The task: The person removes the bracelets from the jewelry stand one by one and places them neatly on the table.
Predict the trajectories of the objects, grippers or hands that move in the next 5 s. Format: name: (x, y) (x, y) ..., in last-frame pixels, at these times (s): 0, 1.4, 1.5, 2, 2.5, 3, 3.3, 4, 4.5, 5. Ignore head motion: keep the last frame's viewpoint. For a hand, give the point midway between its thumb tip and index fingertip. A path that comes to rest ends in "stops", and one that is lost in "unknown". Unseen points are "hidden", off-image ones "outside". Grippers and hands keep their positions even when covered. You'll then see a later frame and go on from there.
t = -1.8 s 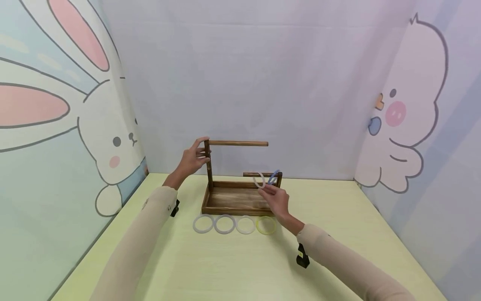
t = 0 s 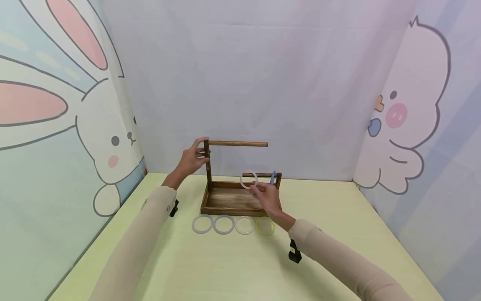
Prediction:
pale pink bracelet: (249, 180) (231, 189) (230, 190) (224, 209) (220, 222) (215, 236) (214, 239) (214, 239) (212, 240) (212, 242)
right hand: (251, 187) (235, 196) (233, 198) (227, 217) (223, 229) (218, 241) stops

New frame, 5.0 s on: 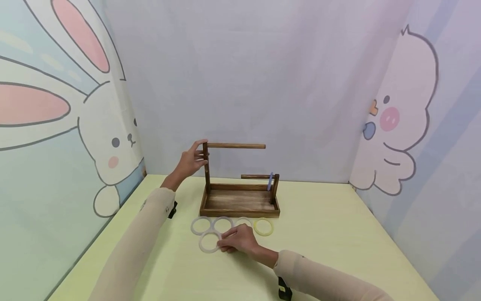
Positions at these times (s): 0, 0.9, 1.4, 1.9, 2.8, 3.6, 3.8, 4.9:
right hand: (218, 245) (218, 245) (218, 245) (227, 234) (246, 217) (262, 207) (264, 204) (268, 188)

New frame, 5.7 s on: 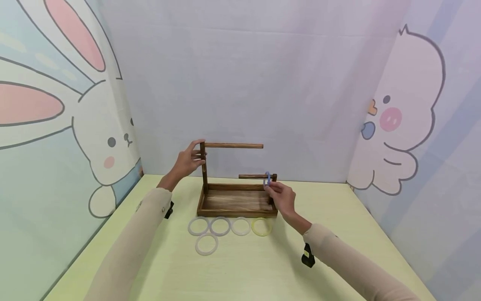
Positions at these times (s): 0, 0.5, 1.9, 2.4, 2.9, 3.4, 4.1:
blue bracelet: (267, 181) (260, 181) (245, 182) (241, 182) (238, 186) (236, 196) (233, 211)
right hand: (267, 187) (265, 186) (251, 186) (248, 185) (246, 188) (243, 197) (241, 212)

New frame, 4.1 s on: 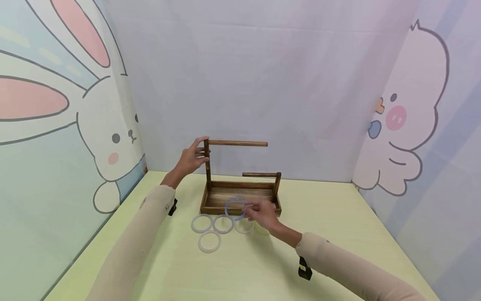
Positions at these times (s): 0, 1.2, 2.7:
blue bracelet: (236, 209) (232, 235) (232, 244)
right hand: (244, 209) (238, 233) (241, 239)

